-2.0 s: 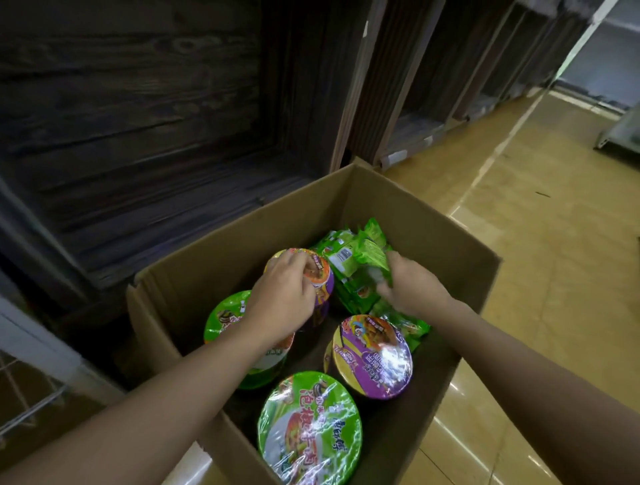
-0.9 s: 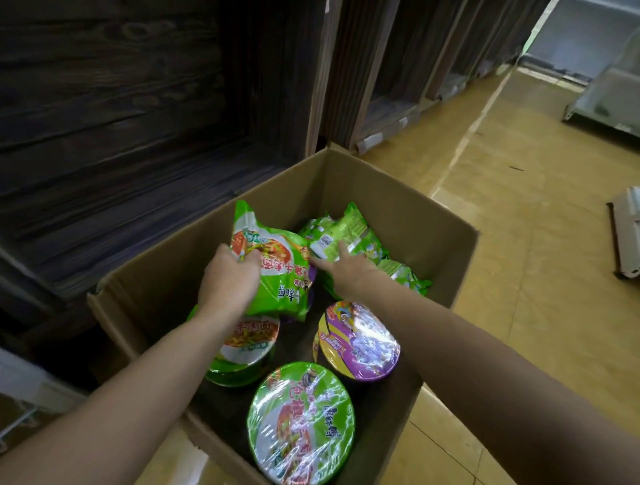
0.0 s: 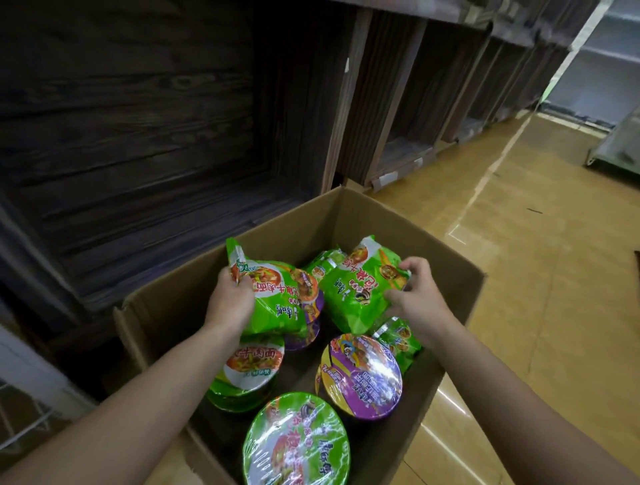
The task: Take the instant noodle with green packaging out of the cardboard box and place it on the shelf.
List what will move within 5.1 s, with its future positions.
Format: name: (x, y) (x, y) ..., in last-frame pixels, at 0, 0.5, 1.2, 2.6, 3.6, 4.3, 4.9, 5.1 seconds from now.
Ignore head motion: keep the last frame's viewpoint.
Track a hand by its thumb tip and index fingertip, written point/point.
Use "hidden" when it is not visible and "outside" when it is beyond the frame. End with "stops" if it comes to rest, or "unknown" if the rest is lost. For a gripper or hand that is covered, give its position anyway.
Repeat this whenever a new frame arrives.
green instant noodle packet: (268, 294) (271, 279) (269, 255) (276, 253) hidden hidden hidden hidden
green instant noodle packet: (362, 283) (355, 270) (325, 270) (333, 267) (287, 299) (286, 302) (278, 303) (272, 300)
green instant noodle packet: (398, 340) (398, 340) (398, 340) (398, 340) (390, 315) (397, 335) (375, 275) (355, 280)
left hand: (247, 271)/(243, 266) (261, 275)/(251, 268) (276, 271)/(278, 250) (282, 240)/(305, 249) (292, 292)/(260, 261) (293, 293)/(260, 264) (279, 291)/(253, 273) (285, 290)/(269, 272)
right hand: (384, 294)/(394, 269) (363, 298)/(384, 261) (331, 283)/(362, 273) (345, 250)/(351, 267) (381, 334)/(348, 321) (397, 328)/(380, 309) (403, 270)/(422, 270) (388, 277)/(390, 268)

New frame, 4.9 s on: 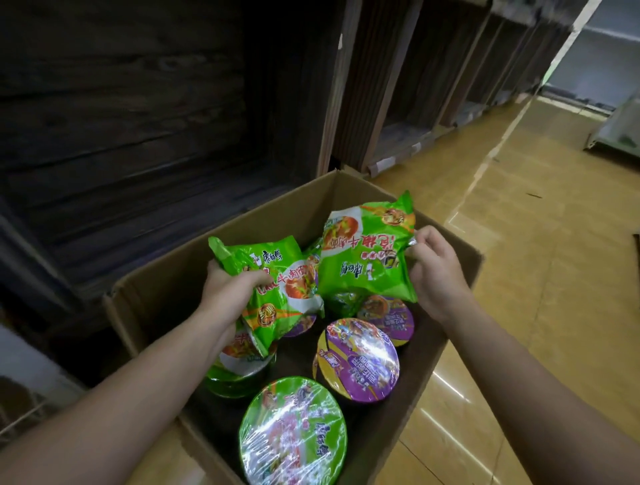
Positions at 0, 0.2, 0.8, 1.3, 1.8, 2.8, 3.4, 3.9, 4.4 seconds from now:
green instant noodle packet: (272, 288) (266, 284) (258, 279) (251, 263) (269, 233) hidden hidden hidden hidden
green instant noodle packet: (367, 250) (345, 259) (320, 265) (308, 298) (302, 296) outside hidden hidden hidden
left hand: (273, 276)/(246, 259) (279, 275)/(262, 257) (276, 261)/(252, 251) (275, 257)/(269, 245) (274, 249)/(273, 247) outside unknown
right hand: (399, 252)/(418, 251) (384, 260)/(386, 250) (323, 272)/(333, 290) (315, 277)/(324, 238) (313, 264)/(320, 248) (178, 130)/(172, 149) unknown

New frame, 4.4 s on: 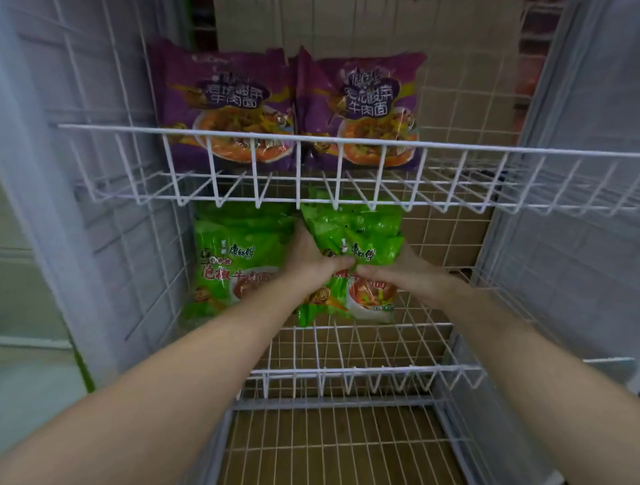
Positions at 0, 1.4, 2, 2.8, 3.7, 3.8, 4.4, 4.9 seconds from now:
left hand: (358, 258)/(316, 221) (509, 328)/(507, 280) outside outside outside outside outside outside
right hand: (349, 272)/(357, 241) (527, 265)/(510, 268) outside outside outside outside outside outside

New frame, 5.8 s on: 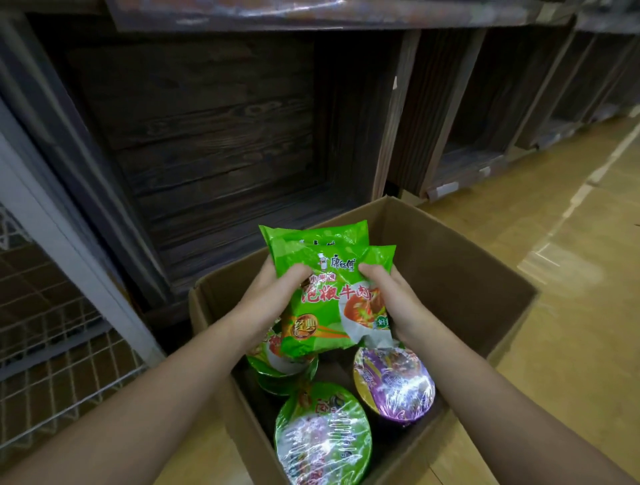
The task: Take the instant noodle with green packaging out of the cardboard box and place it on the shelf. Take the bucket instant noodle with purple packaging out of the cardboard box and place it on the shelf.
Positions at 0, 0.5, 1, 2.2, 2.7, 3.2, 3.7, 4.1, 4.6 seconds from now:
green instant noodle packet: (316, 240) (215, 191) outside hidden hidden hidden hidden hidden hidden
green instant noodle packet: (335, 300) (248, 282) outside hidden outside outside outside stops
left hand: (313, 268)/(307, 252) (204, 241)/(200, 206) unknown
right hand: (354, 267)/(356, 256) (282, 201)/(289, 184) outside unknown

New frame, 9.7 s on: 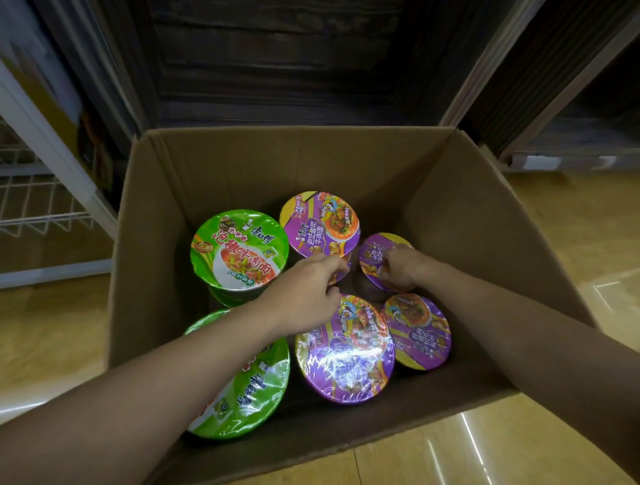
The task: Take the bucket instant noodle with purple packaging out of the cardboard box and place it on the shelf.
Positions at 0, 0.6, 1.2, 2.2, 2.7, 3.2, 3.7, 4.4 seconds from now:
purple instant noodle bucket: (387, 261) (378, 271) (410, 234) (328, 248) (329, 251) (330, 247) (334, 252) (338, 266)
purple instant noodle bucket: (416, 331) (416, 331) (416, 331) (413, 336) (430, 230) (447, 161) (403, 172) (387, 179)
left hand: (339, 280)/(350, 259) (337, 277)/(346, 264) (362, 202)/(352, 209) (304, 220)/(305, 236) (304, 215)/(306, 227) (301, 211)/(302, 217) (306, 211)/(308, 213) (304, 209)/(318, 214)
right hand: (379, 269)/(386, 260) (388, 278)/(407, 276) (438, 204)/(437, 206) (402, 318)/(391, 300) (430, 191)/(420, 185) (466, 110)/(455, 119) (434, 139)/(430, 154) (388, 157)/(420, 170)

